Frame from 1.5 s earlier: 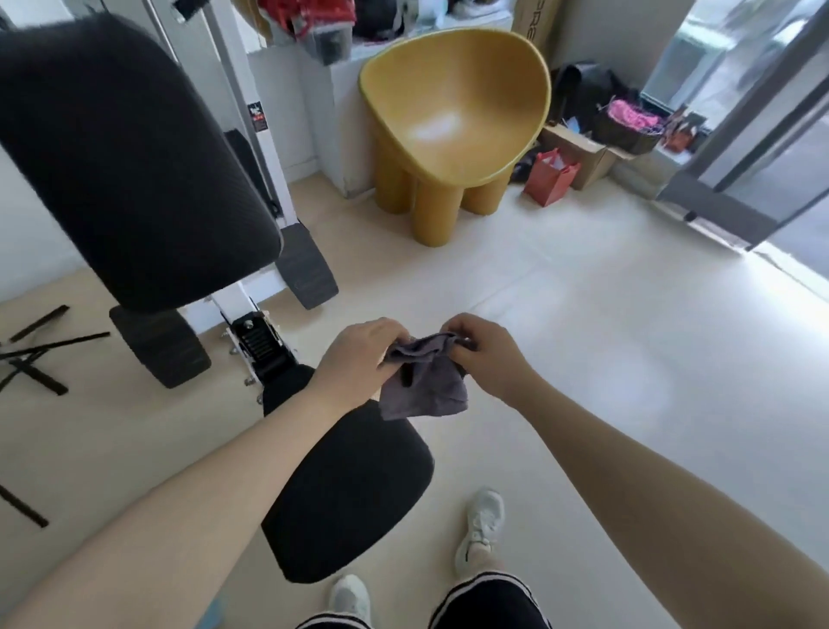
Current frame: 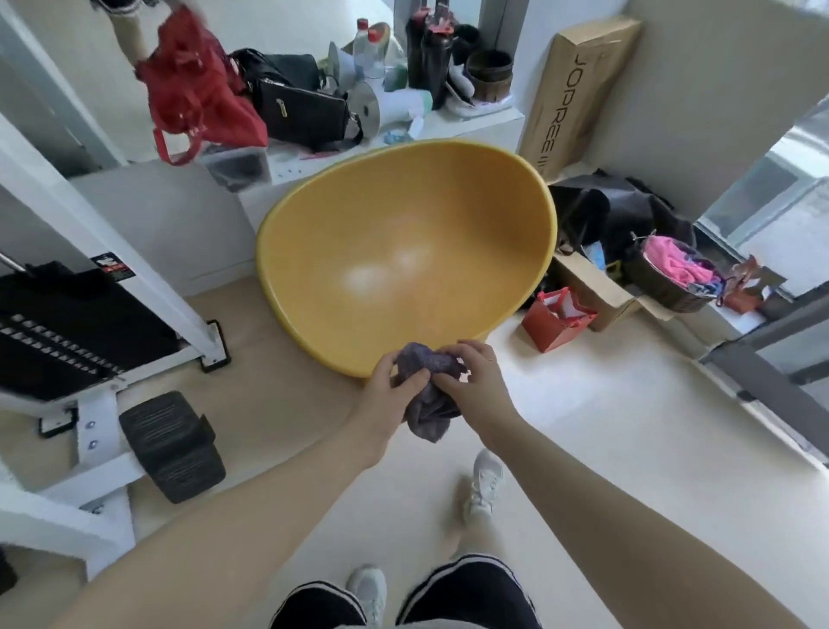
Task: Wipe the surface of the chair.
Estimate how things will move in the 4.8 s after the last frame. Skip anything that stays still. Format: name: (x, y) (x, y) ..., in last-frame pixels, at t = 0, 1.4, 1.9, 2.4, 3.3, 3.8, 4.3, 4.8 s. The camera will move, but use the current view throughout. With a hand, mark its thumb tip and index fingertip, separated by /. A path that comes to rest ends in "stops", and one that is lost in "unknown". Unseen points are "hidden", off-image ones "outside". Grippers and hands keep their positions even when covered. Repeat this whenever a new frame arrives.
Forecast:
small purple towel: (429, 390) (317, 325) (338, 347) (341, 347) (331, 338) (353, 355) (322, 297) (341, 334)
left hand: (426, 371)/(425, 358) (330, 346)/(304, 344) (330, 353)/(304, 352) (332, 353)/(304, 351) (335, 350)/(310, 349) (328, 355)/(305, 352) (332, 354)/(308, 354) (330, 354)/(312, 352)
right hand: (435, 375)/(433, 353) (321, 323)/(308, 317) (341, 348)/(328, 345) (343, 359)/(329, 352) (336, 344)/(323, 343) (357, 356)/(342, 357) (327, 296)/(316, 294) (348, 340)/(334, 339)

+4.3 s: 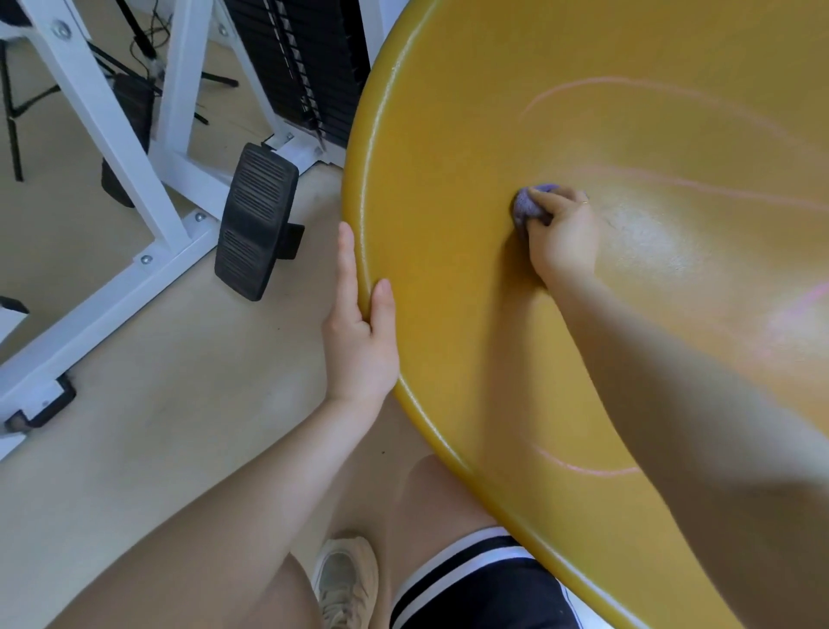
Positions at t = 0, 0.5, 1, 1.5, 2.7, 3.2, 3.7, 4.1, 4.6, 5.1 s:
small purple towel: (531, 208) (474, 287) (455, 363) (542, 238) (476, 384) (493, 384) (582, 332) (517, 445) (560, 368) (591, 310)
left hand: (387, 282)/(342, 224) (382, 277)/(341, 222) (385, 283)/(344, 228) (385, 280)/(340, 223) (391, 303)/(332, 252) (442, 346)/(461, 310) (471, 391)/(478, 325) (479, 426)/(499, 315) (487, 432)/(517, 319) (495, 408)/(521, 323)
right hand: (541, 213)/(529, 194) (470, 308)/(455, 283) (457, 396)/(430, 370) (551, 252)/(535, 229) (482, 412)/(454, 384) (481, 407)/(460, 371) (569, 341)/(549, 312) (505, 475)/(482, 431) (552, 386)/(536, 355) (579, 319)/(568, 288)

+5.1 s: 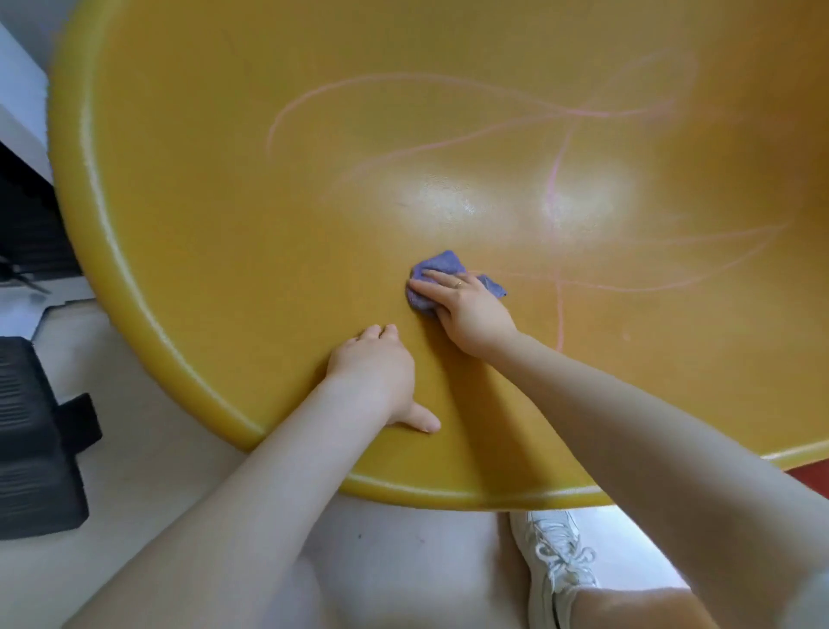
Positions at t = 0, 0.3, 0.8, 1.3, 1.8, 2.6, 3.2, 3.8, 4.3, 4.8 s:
small purple towel: (440, 280) (439, 304) (430, 232) (452, 291) (422, 325) (505, 395) (525, 414) (538, 313) (510, 291) (549, 344)
left hand: (439, 417)/(401, 330) (409, 366)/(378, 266) (424, 377)/(375, 261) (434, 359)/(400, 250) (396, 359)/(359, 237) (459, 395)/(420, 298) (500, 451)/(455, 331) (515, 429)/(470, 326) (536, 415)/(472, 314) (534, 398)/(470, 310)
right hand: (437, 293)/(411, 275) (446, 330)/(410, 319) (417, 248)/(395, 227) (456, 314)/(432, 309) (426, 357)/(390, 345) (528, 432)/(482, 422) (537, 441)/(492, 414) (535, 332)/(502, 318) (512, 307)/(481, 293) (568, 367)/(519, 372)

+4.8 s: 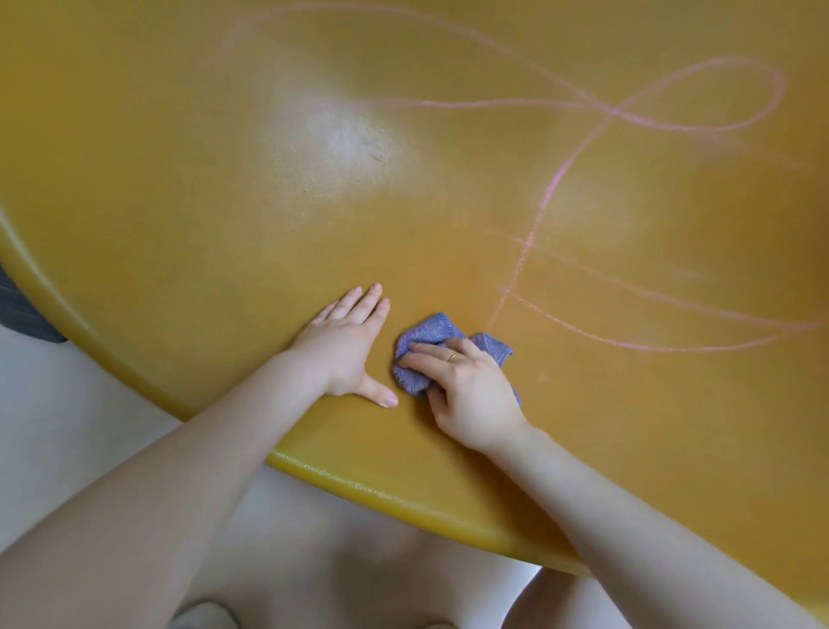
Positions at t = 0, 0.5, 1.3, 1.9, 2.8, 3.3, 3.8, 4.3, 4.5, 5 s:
small purple towel: (438, 353) (480, 274) (484, 307) (508, 274) (509, 350) (564, 268) (577, 302) (548, 351) (609, 258) (557, 393)
left hand: (400, 399)/(388, 288) (401, 396)/(389, 291) (427, 369)/(428, 253) (432, 366)/(435, 256) (470, 365)/(475, 263) (470, 364)/(481, 259) (473, 363)/(483, 257) (485, 359)/(489, 255) (485, 356)/(489, 256) (489, 356)/(511, 263)
right hand: (436, 382)/(400, 367) (466, 294)/(438, 270) (477, 326)/(450, 305) (492, 301)/(474, 276) (514, 379)/(480, 351) (556, 289)/(534, 277) (569, 329)/(550, 302) (559, 377)/(522, 351) (601, 271)/(577, 253) (559, 415)/(524, 389)

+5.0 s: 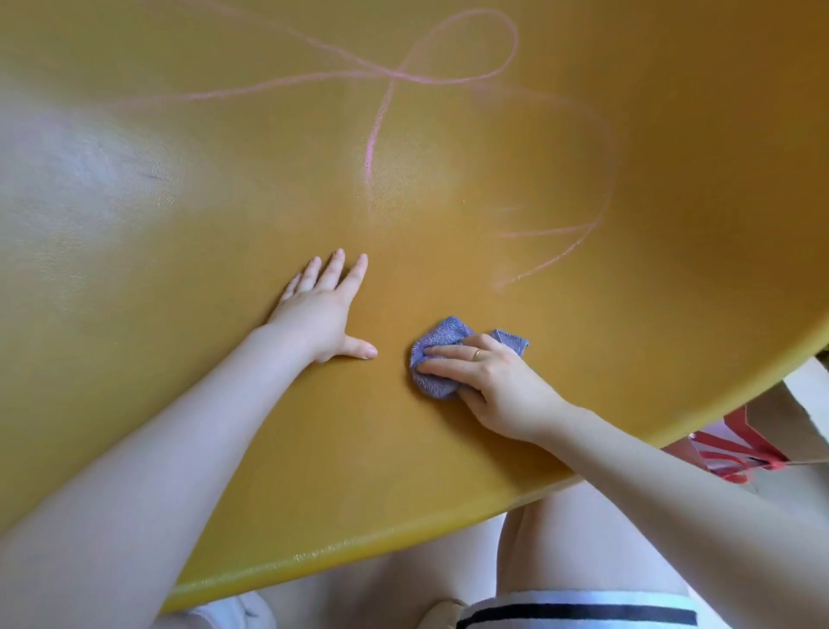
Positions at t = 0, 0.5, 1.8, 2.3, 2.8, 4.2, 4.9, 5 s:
small purple towel: (452, 355) (463, 345) (538, 294) (595, 198) (607, 233) (566, 256) (563, 210) (604, 174)
left hand: (379, 349)/(362, 249) (350, 333)/(369, 295) (445, 341)/(427, 232) (443, 337)/(430, 229) (465, 323)/(429, 230) (477, 296)/(473, 206) (437, 266)/(475, 154) (436, 266)/(474, 154)
right hand: (463, 375)/(423, 365) (457, 370)/(427, 352) (511, 313)/(490, 292) (564, 206)/(552, 184) (581, 248)/(559, 231) (546, 274)/(522, 243) (548, 236)/(528, 231) (583, 206)/(565, 199)

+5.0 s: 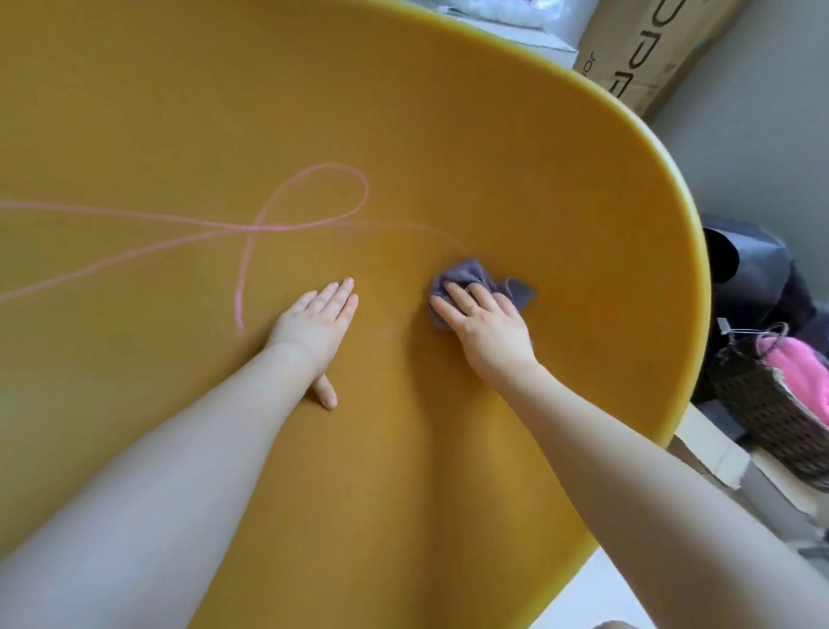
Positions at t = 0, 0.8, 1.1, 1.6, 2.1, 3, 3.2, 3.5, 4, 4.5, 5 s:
small purple towel: (473, 289) (546, 246) (578, 219) (584, 149) (466, 244) (556, 205) (629, 143) (527, 122) (541, 176) (471, 323) (488, 380)
left hand: (335, 406)/(351, 285) (358, 339)/(393, 251) (398, 282)/(439, 183) (407, 280)/(440, 173) (405, 277)/(424, 164) (399, 275)/(408, 167) (400, 276)/(409, 167) (400, 277)/(409, 167) (398, 278)/(407, 169) (398, 335)/(416, 245) (393, 415)/(399, 308)
right hand: (462, 323)/(446, 311) (519, 272)/(505, 255) (542, 248)/(532, 218) (560, 171)/(547, 144) (456, 263)/(439, 247) (534, 226)/(523, 201) (607, 154)/(599, 120) (504, 150)/(495, 108) (515, 204)/(507, 167) (448, 359)/(450, 354) (453, 414)/(449, 401)

